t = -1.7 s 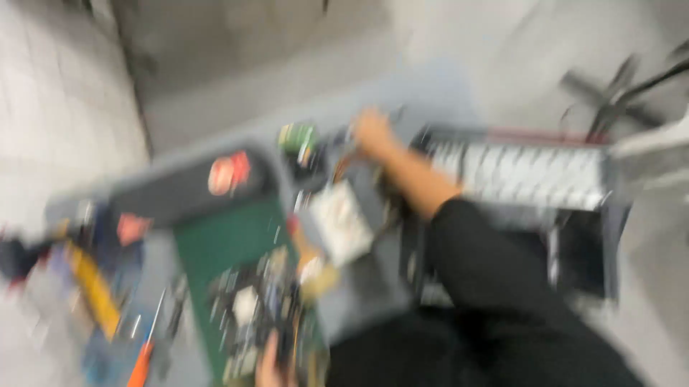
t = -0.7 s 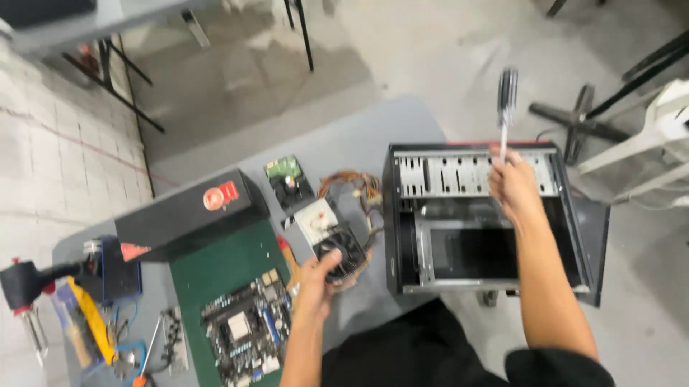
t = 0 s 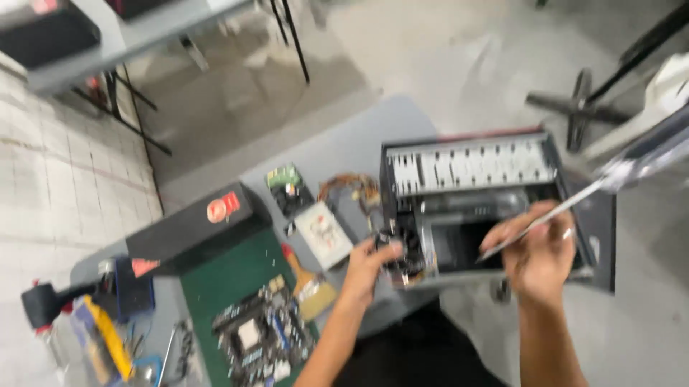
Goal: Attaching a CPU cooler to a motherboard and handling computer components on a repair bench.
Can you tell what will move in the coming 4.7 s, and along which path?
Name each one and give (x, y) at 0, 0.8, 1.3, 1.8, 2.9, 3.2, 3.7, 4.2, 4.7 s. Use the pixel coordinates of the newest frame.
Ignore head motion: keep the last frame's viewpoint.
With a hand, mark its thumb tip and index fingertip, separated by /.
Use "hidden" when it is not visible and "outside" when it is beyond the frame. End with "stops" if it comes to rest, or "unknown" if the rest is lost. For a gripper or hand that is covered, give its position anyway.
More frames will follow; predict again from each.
long screwdriver with clear and black handle: (601, 183) (531, 178) (520, 201) (540, 204) (513, 226) (490, 250) (490, 216) (463, 215) (503, 226)
right hand: (537, 228)/(539, 211) (472, 209)/(463, 189) (466, 217)/(456, 197) (474, 217)/(464, 196) (456, 226)/(438, 214) (422, 236)/(443, 233) (442, 221)/(425, 197) (425, 220)/(420, 210) (432, 218)/(424, 217)

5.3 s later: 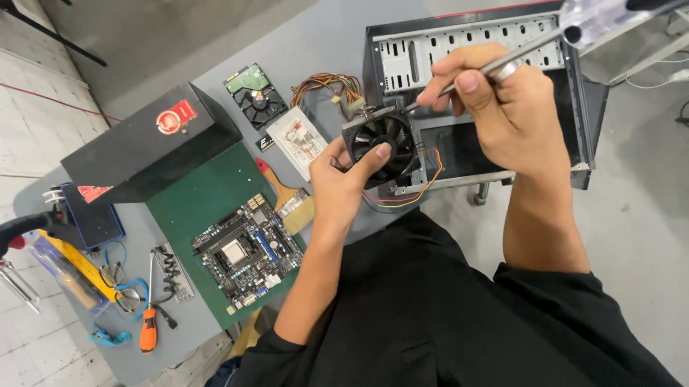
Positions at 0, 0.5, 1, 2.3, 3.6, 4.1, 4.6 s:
CPU cooler with black fan: (380, 147) (384, 148) (387, 142) (377, 132) (359, 126) (367, 129) (434, 117)
long screwdriver with clear and black handle: (565, 30) (492, 104) (500, 92) (544, 101) (548, 164) (525, 163) (592, 224)
left hand: (385, 147)/(379, 143) (391, 150)/(381, 136) (404, 144)/(384, 134) (393, 130)/(370, 131) (365, 127)/(356, 123) (381, 130)/(358, 125) (445, 123)/(423, 114)
right hand: (463, 75)/(439, 71) (426, 117)/(417, 103) (418, 99)/(427, 100) (425, 89)/(434, 88) (451, 147)/(438, 136) (428, 150)/(438, 141) (502, 139)/(492, 136)

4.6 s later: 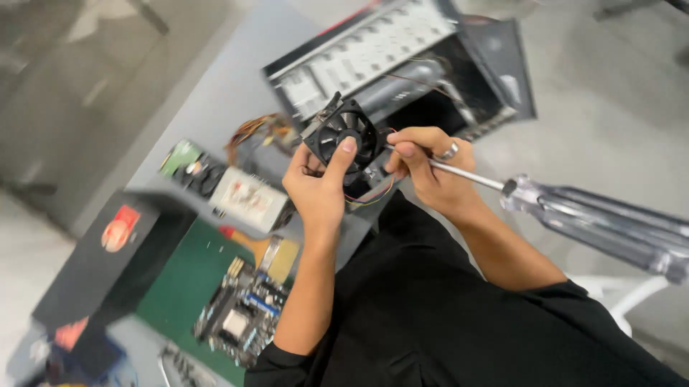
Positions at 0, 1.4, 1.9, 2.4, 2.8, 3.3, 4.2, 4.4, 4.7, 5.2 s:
CPU cooler with black fan: (342, 139) (371, 127) (352, 143) (370, 156) (365, 158) (331, 165) (300, 186) (298, 184) (306, 175) (310, 170)
long screwdriver with clear and black handle: (508, 189) (495, 106) (570, 111) (477, 132) (472, 137) (422, 135) (411, 151) (416, 151) (433, 119) (440, 127)
left hand: (354, 141)/(333, 138) (382, 125)/(361, 126) (363, 138)/(349, 137) (378, 153)/(364, 147) (374, 156)/(359, 150) (341, 166)/(332, 169) (310, 187)/(298, 183) (309, 183)/(299, 181) (320, 175)/(300, 174) (330, 166)/(305, 182)
right hand: (399, 144)/(391, 142) (407, 123)/(421, 121) (453, 111)/(442, 117) (372, 141)/(367, 145) (367, 145)/(363, 146) (336, 152)/(341, 150) (325, 173)/(312, 176) (323, 172)/(317, 165) (332, 151)/(335, 148) (329, 150)/(330, 146)

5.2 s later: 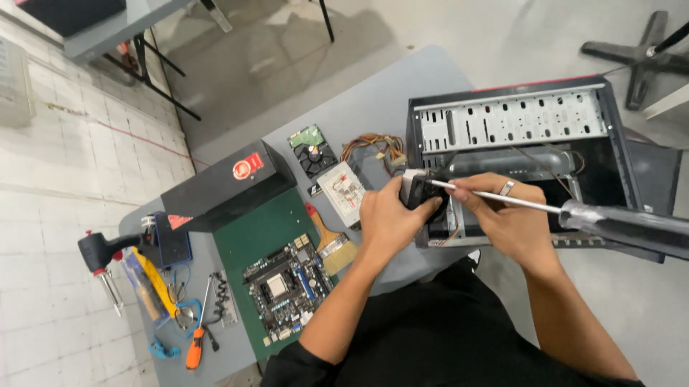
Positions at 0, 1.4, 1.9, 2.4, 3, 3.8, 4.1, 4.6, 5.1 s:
CPU cooler with black fan: (423, 193) (416, 158) (415, 158) (431, 157) (408, 153) (396, 158) (402, 161) (398, 182) (405, 181)
long screwdriver with clear and black handle: (563, 212) (544, 220) (521, 233) (557, 253) (570, 212) (513, 233) (499, 266) (492, 266) (525, 241)
left hand: (443, 198)/(414, 201) (418, 162)/(405, 166) (418, 165)/(398, 166) (452, 164)/(410, 158) (420, 157)/(397, 156) (400, 161)/(380, 167) (406, 165)/(381, 173) (409, 188)/(385, 184) (416, 186)/(386, 181)
right hand: (450, 185)/(452, 183) (440, 199)/(446, 195) (439, 204)/(443, 201) (489, 208)/(498, 222) (467, 188)/(470, 193) (426, 205)/(433, 201) (429, 200)/(456, 236) (419, 238)/(419, 230) (428, 221)/(433, 221)

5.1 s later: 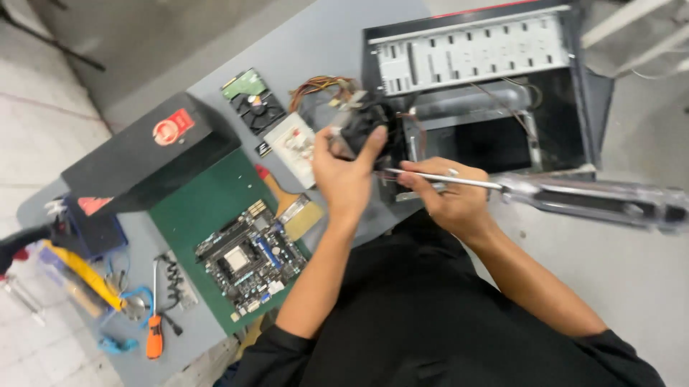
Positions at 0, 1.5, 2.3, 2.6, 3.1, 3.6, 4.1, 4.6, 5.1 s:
CPU cooler with black fan: (368, 131) (431, 138) (472, 152) (464, 152) (457, 145) (451, 148) (425, 135) (340, 126) (297, 165)
long screwdriver with clear and black handle: (504, 187) (528, 258) (573, 266) (564, 257) (571, 248) (572, 259) (537, 264) (461, 249) (421, 253)
left hand: (382, 137)/(347, 134) (448, 150)/(409, 133) (486, 156)/(458, 136) (479, 159)/(447, 138) (465, 158)/(439, 132) (459, 167)/(435, 127) (431, 164)/(410, 126) (355, 130)/(329, 112) (302, 164)/(287, 159)
right hand: (400, 176)/(404, 175) (463, 202)/(454, 190) (507, 184)/(496, 165) (494, 181)/(490, 166) (493, 179)/(486, 173) (483, 187)/(481, 176) (478, 184)/(466, 176) (427, 190)/(418, 176) (457, 340)/(430, 230)

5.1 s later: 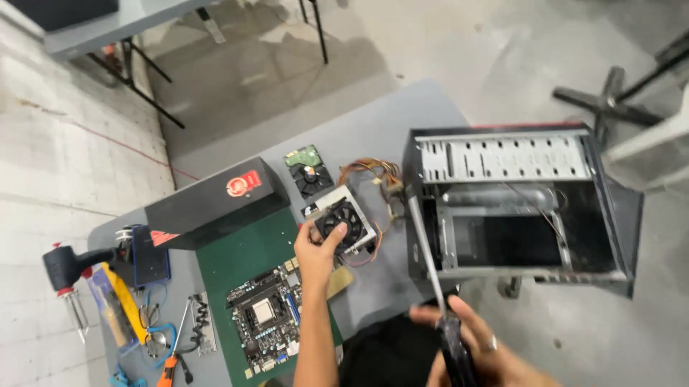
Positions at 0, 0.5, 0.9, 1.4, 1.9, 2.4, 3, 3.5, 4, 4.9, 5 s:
CPU cooler with black fan: (337, 226) (335, 231) (342, 227) (342, 216) (343, 216) (341, 216) (366, 214) (364, 208) (357, 206) (355, 210) (356, 212)
long screwdriver with clear and black handle: (446, 317) (487, 240) (476, 229) (444, 243) (449, 245) (474, 245) (508, 255) (502, 270) (488, 275) (470, 275) (469, 272)
left hand: (342, 226)/(329, 219) (333, 230)/(319, 228) (332, 227)/(325, 216) (338, 219)/(322, 202) (344, 219)/(326, 201) (352, 226)/(333, 201) (380, 221)/(357, 196) (373, 214)/(348, 189) (365, 213)/(340, 185) (362, 215)/(343, 191) (362, 218)/(343, 194)
right hand: outside/(455, 299) (493, 273)/(505, 244) (501, 260)/(510, 231) (473, 268)/(479, 243) (479, 271)/(483, 247) (534, 285)/(502, 258) (566, 286)/(540, 265) (540, 306)/(534, 268) (519, 319)/(538, 286) (493, 308)/(501, 275) (495, 300)/(495, 276)

